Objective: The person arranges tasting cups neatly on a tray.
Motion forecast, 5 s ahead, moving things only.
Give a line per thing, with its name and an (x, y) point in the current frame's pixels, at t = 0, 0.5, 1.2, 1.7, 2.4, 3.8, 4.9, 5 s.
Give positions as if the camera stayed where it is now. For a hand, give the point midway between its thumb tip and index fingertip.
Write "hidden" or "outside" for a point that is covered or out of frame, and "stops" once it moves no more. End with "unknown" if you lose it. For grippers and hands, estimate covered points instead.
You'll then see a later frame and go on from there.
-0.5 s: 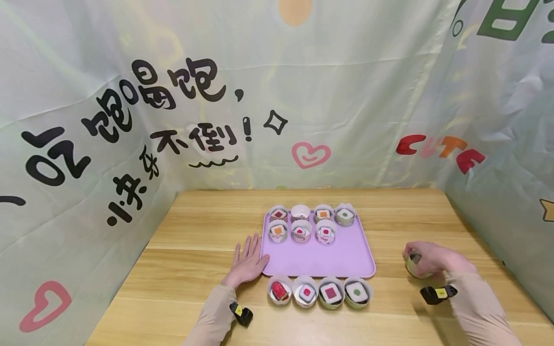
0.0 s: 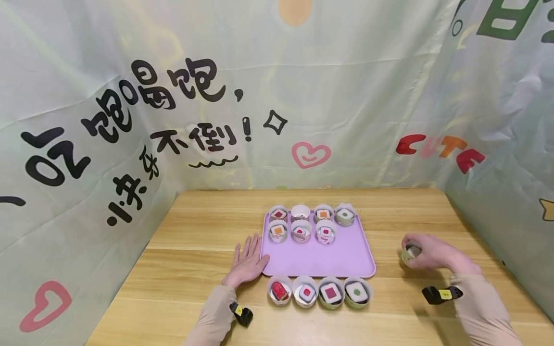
tasting cup with cream-white sushi piece: (413, 255) (408, 244) (391, 231) (376, 227) (358, 229) (353, 234) stops
right hand: (413, 260) (405, 249) (389, 230) (374, 226) (359, 227) stops

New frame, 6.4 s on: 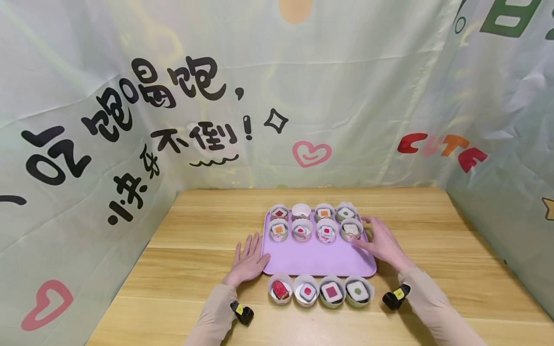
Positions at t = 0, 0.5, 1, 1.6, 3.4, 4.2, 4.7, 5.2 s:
tasting cup with red-topped sushi piece: (280, 289) (280, 289) (280, 289) (280, 289) (280, 289) (279, 288) (277, 281) (275, 265)
right hand: (363, 230) (370, 235) (369, 238) (370, 240) unknown

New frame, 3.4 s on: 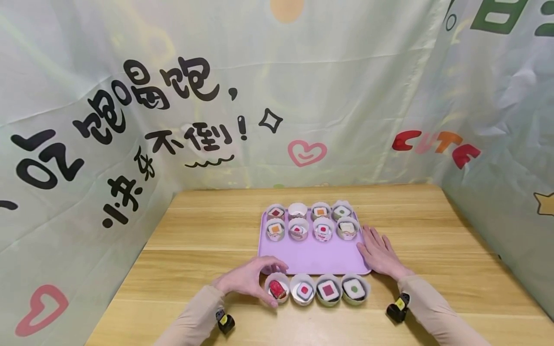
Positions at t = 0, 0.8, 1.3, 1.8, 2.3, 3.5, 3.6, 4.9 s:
tasting cup with red-topped sushi piece: (277, 288) (276, 288) (274, 281) (272, 265) (269, 256) (273, 252) stops
left hand: (287, 290) (286, 294) (283, 284) (278, 261) (277, 251) (279, 249) stops

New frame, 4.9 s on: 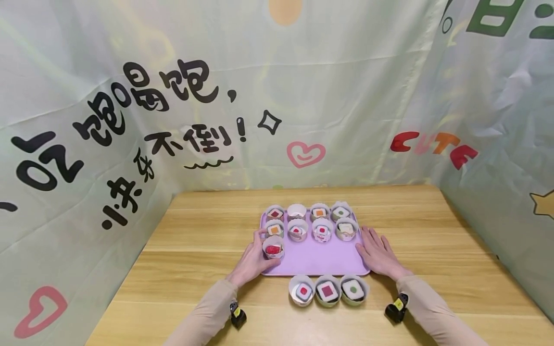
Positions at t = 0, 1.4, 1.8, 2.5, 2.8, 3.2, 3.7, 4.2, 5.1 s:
tasting cup with pink-centered white sushi piece: (301, 290) (301, 290) (301, 290) (301, 290) (301, 290) (301, 290) (302, 291) (300, 289) (297, 269)
left hand: (278, 247) (276, 248) (286, 250) (306, 280) (308, 290) (309, 293) (307, 296) (305, 296) (303, 274)

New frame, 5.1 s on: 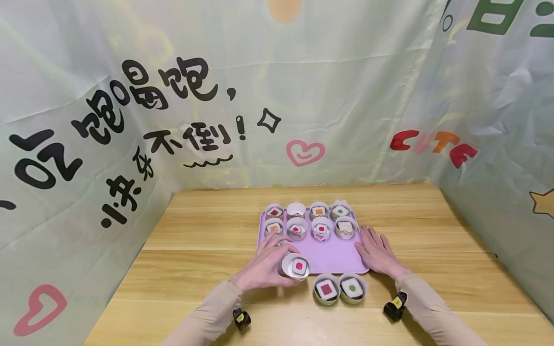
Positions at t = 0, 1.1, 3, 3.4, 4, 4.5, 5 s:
tasting cup with pink-centered white sushi piece: (296, 267) (299, 253) stops
left hand: (303, 273) (307, 255) (302, 249) (302, 248) (295, 240) (264, 227) (260, 231)

